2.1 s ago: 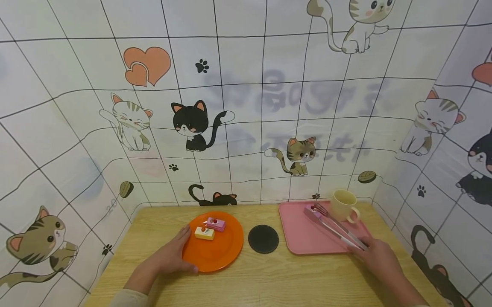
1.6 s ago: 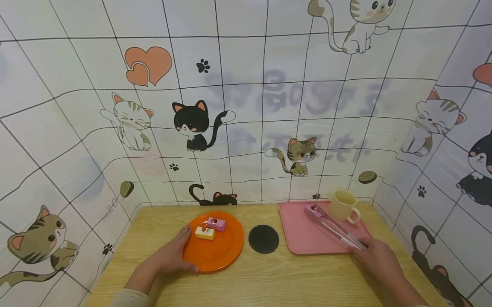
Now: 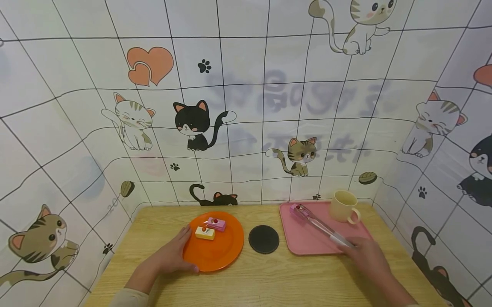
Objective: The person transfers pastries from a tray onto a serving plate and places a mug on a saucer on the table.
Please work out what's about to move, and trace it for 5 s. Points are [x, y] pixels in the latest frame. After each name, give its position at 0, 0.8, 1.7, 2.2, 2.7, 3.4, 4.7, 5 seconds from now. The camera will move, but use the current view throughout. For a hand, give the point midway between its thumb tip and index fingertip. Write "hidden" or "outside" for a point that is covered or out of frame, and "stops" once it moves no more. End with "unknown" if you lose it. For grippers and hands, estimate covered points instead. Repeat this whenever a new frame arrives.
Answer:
metal tongs: [326, 229] [302, 234] [280, 240] [268, 243] [258, 246] [248, 248] [241, 248] [241, 248]
pink pastry with cherry: [298, 211] [272, 220] [248, 230] [235, 235] [225, 240] [215, 246] [207, 246] [207, 247]
right hand: [342, 245] [319, 248] [296, 251] [285, 254] [276, 255] [266, 256] [256, 255] [256, 255]

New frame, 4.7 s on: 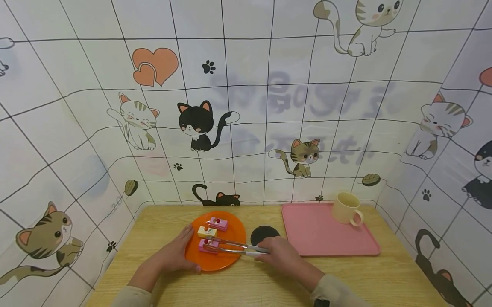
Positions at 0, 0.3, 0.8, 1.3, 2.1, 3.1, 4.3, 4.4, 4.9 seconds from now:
metal tongs: [243, 248] [243, 248] [243, 249] [243, 249] [250, 248] [278, 258] [315, 263] [318, 263] [329, 264]
right hand: [258, 256] [258, 255] [258, 257] [258, 258] [266, 255] [298, 262] [334, 267] [338, 269] [349, 271]

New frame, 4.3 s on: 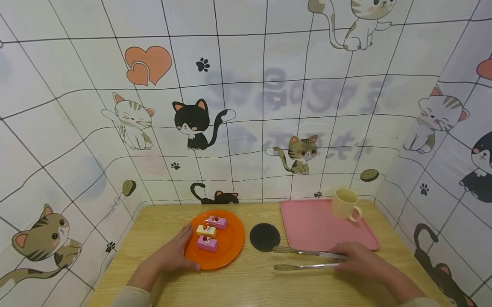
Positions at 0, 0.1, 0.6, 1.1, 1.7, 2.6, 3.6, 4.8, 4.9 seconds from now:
metal tongs: [314, 259] [317, 260] [327, 261] [334, 261] [338, 262] [340, 262] stops
right hand: [333, 264] [336, 265] [347, 267] [354, 267] [356, 265] [358, 265] [353, 248] [364, 213] [363, 213]

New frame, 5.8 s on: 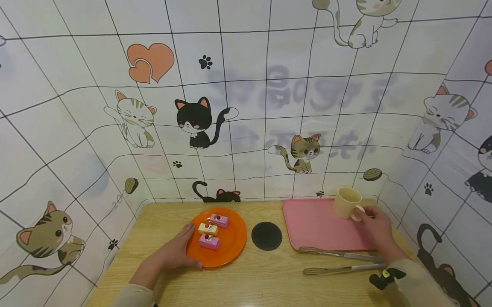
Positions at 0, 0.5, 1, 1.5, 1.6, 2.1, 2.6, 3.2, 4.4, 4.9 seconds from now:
pale yellow mug: [347, 203] [348, 203] [349, 202] [347, 202] [345, 202] [336, 204] [328, 205] [315, 206] [301, 210] [296, 212]
right hand: [362, 211] [362, 211] [365, 210] [365, 210] [363, 210] [355, 211] [346, 211] [335, 211] [321, 216] [316, 216]

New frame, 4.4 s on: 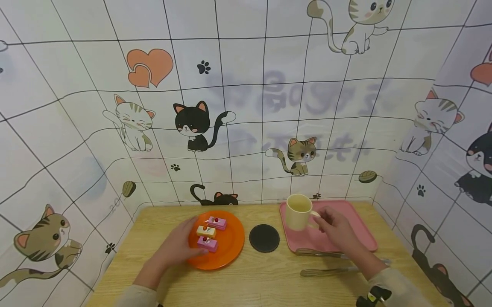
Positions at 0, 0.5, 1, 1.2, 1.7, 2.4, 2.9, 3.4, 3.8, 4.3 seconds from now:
pale yellow mug: [298, 211] [293, 213] [290, 214] [288, 215] [284, 215] [278, 218] [274, 220] [271, 223] [268, 226] [268, 227]
left hand: [208, 234] [231, 231] [249, 231] [252, 231] [261, 234] [263, 237] stops
right hand: [317, 217] [313, 218] [310, 219] [307, 219] [303, 220] [297, 222] [293, 224] [289, 227] stops

